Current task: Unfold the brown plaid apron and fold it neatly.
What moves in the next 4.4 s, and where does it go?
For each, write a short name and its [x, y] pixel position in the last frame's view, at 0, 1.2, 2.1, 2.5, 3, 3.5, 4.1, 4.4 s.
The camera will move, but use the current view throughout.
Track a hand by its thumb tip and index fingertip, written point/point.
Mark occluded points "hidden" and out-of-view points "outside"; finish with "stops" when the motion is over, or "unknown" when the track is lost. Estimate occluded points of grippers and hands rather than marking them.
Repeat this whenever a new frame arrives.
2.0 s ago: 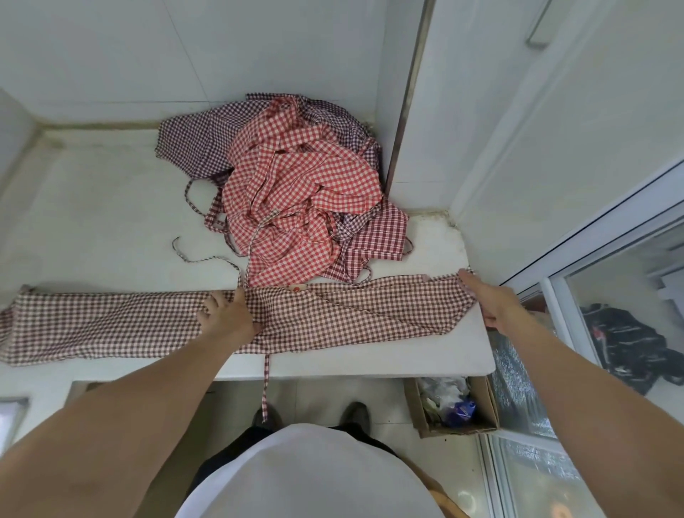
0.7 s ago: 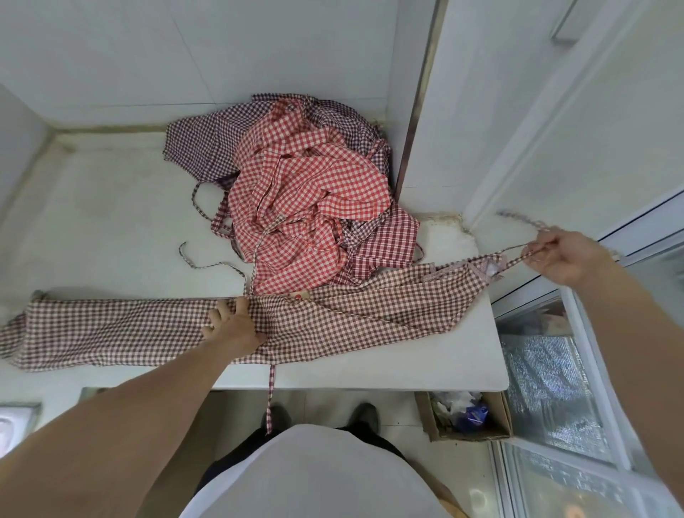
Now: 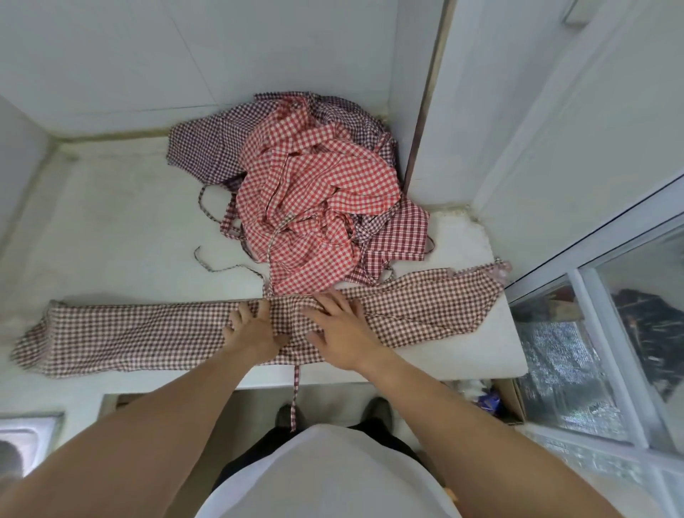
brown plaid apron: [286, 329] [310, 332] [301, 335] [303, 334] [333, 329] [330, 326] [356, 323] [362, 320]
left hand: [289, 333]/[262, 297] [187, 344]/[194, 326] [138, 344]/[110, 342] [187, 356]/[185, 334] [188, 349]/[182, 365] [186, 346]/[178, 339] [226, 342]/[225, 357] [247, 347]/[240, 360]
right hand: [312, 331]/[306, 309] [228, 343]/[244, 313] [216, 350]/[211, 326] [163, 305]/[164, 327] [218, 348]/[209, 340] [204, 333]/[215, 317] [250, 325]/[256, 315] [255, 323]/[263, 322]

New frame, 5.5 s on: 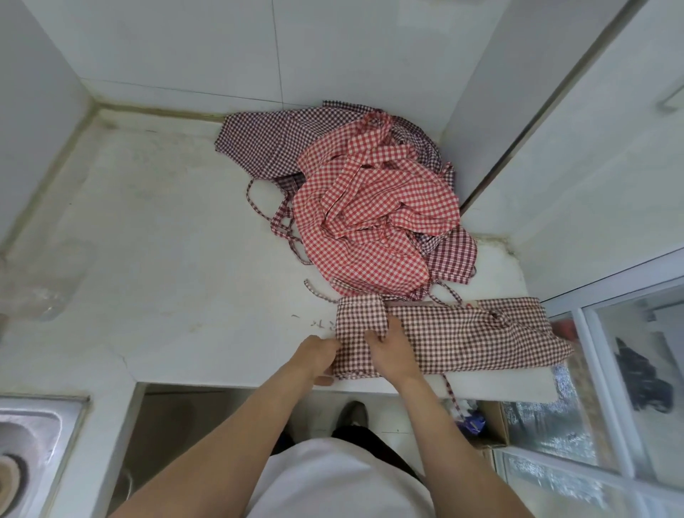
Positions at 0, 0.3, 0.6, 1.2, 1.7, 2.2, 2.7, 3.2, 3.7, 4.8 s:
brown plaid apron: [440, 336] [446, 338] [441, 339] [446, 341] [454, 342] [435, 331] [418, 318] [424, 335] [409, 333] [370, 342]
left hand: [337, 341]/[337, 351] [360, 347]/[352, 350] [358, 349]/[356, 350] [355, 339]/[340, 334] [378, 345]/[372, 354] [365, 337]/[353, 334] [356, 332]/[347, 333] [337, 312]/[326, 299] [387, 327]/[371, 328] [357, 339]/[331, 308]
right hand: [369, 332]/[375, 319] [374, 337]/[390, 330] [360, 329]/[370, 332] [377, 318]/[369, 333] [403, 337]/[406, 334] [405, 354]/[395, 333] [389, 325]/[385, 298] [359, 345]/[367, 302] [418, 307]/[410, 303] [382, 339]/[378, 325]

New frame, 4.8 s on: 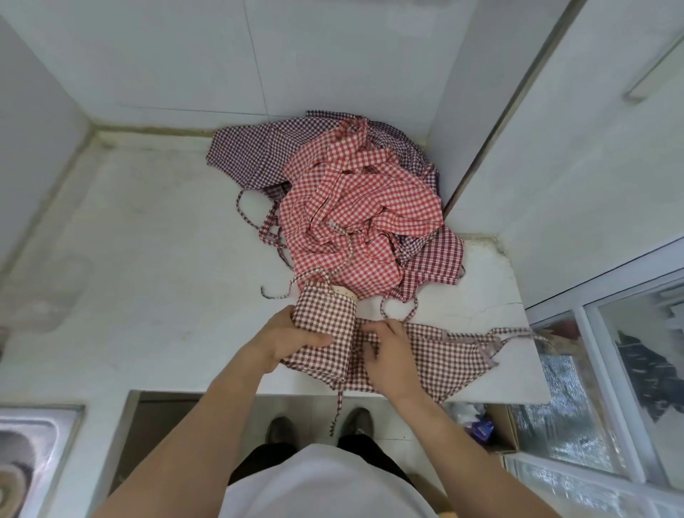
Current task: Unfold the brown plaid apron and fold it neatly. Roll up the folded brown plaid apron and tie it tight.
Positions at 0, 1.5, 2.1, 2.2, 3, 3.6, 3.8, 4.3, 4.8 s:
brown plaid apron: [353, 344] [321, 318] [336, 315] [344, 314] [341, 314] [341, 338] [337, 347] [336, 351] [334, 340]
left hand: [337, 341]/[314, 311] [308, 285]/[328, 291] [322, 284]/[340, 275] [331, 291]/[339, 270] [326, 288]/[320, 267] [319, 303]/[300, 304] [318, 297]/[305, 299] [310, 294]/[298, 322] [301, 304]/[280, 342]
right hand: [365, 341]/[362, 327] [335, 288]/[325, 299] [313, 295]/[318, 285] [328, 295]/[325, 285] [336, 299]/[348, 283] [355, 311]/[367, 298] [351, 317]/[364, 307] [348, 320]/[360, 321] [344, 321]/[340, 324]

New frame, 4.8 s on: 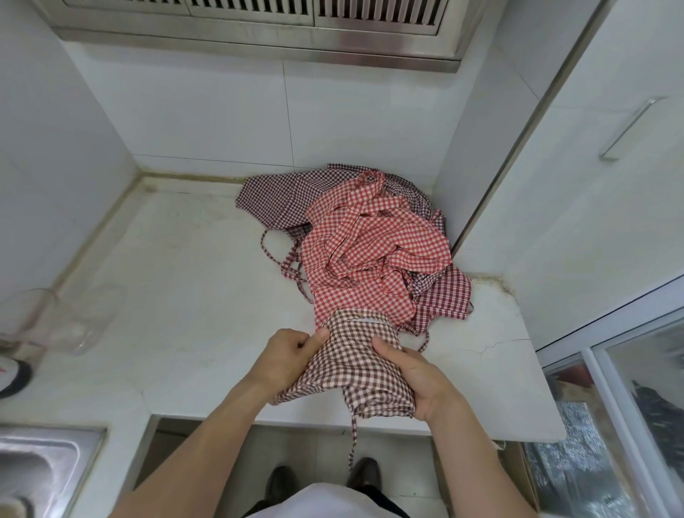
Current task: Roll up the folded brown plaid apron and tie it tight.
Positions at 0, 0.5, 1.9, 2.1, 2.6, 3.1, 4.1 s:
brown plaid apron: [357, 363] [363, 340] [374, 366] [372, 370] [376, 376] [380, 380] [383, 339]
left hand: [327, 328]/[306, 364] [345, 348]/[355, 341] [338, 347]/[343, 340] [334, 354]/[335, 348] [342, 353]/[341, 346] [350, 359]/[328, 361] [364, 342]/[371, 346]
right hand: [368, 344]/[361, 351] [378, 314]/[340, 326] [380, 383]/[372, 357] [380, 392]/[371, 362] [384, 397]/[376, 366] [386, 398]/[375, 373] [399, 346]/[365, 327]

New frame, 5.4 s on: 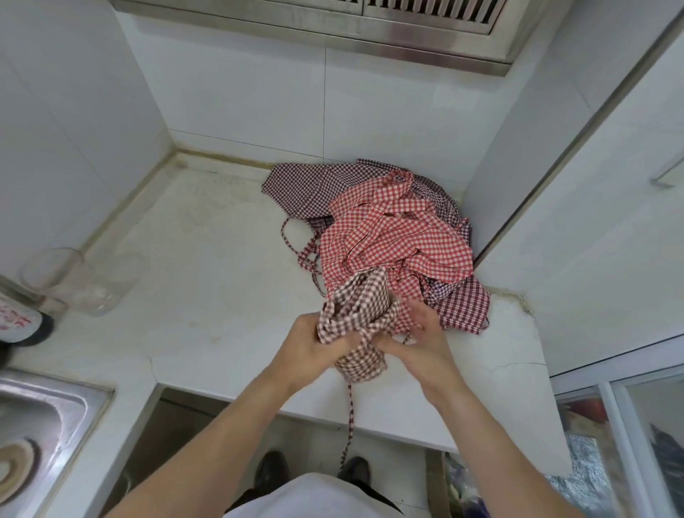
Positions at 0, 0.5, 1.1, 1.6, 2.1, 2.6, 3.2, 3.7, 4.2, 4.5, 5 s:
brown plaid apron: [358, 320] [327, 337] [321, 352] [329, 354] [347, 363] [339, 392] [348, 389] [352, 391] stops
left hand: [358, 336]/[355, 330] [311, 304]/[321, 308] [324, 318]/[320, 323] [338, 312]/[319, 337] [332, 337]/[321, 354] [352, 381]/[333, 373] [359, 371]/[342, 369] [353, 373]/[353, 381] [362, 370]/[345, 372] [355, 363]/[357, 371] [357, 366]/[345, 361]
right hand: [369, 333]/[397, 300] [364, 352]/[357, 330] [390, 321]/[391, 322] [303, 381]/[338, 315] [352, 363]/[348, 355] [369, 388]/[394, 401] [393, 376]/[405, 397] [357, 347]/[354, 372] [361, 370]/[356, 373] [335, 393]/[338, 368] [357, 375]/[338, 368]

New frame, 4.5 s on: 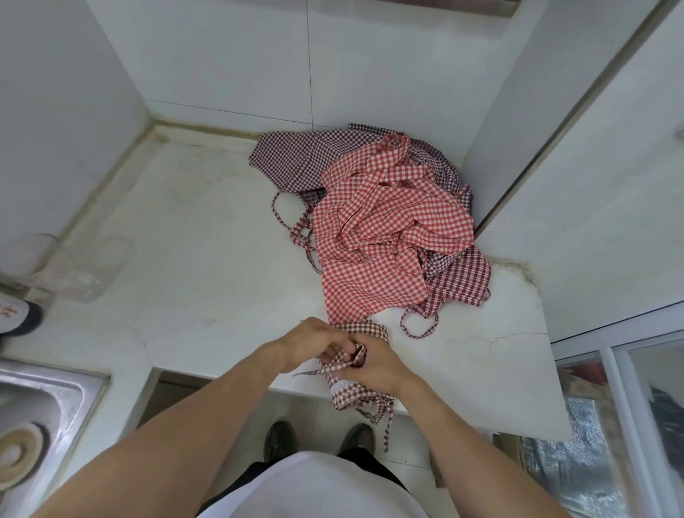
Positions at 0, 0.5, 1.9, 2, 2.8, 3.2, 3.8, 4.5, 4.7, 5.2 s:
brown plaid apron: [355, 365] [353, 365] [347, 361] [347, 360] [342, 351] [342, 344] [336, 352] [330, 352] [328, 351] [324, 348]
left hand: [351, 341]/[353, 349] [354, 344]/[342, 338] [348, 355]/[351, 350] [346, 355]/[347, 360] [338, 339]/[324, 352] [330, 340]/[331, 338] [326, 369]/[317, 342] [311, 371]/[300, 346] [304, 359]/[298, 336] [299, 355]/[292, 350]
right hand: [332, 371]/[335, 346] [355, 353]/[335, 346] [349, 342]/[353, 342] [344, 342]/[357, 333] [352, 341]/[354, 365] [378, 329]/[383, 353] [348, 352]/[349, 350] [336, 348]/[344, 343] [336, 347]/[344, 343] [339, 341]/[343, 339]

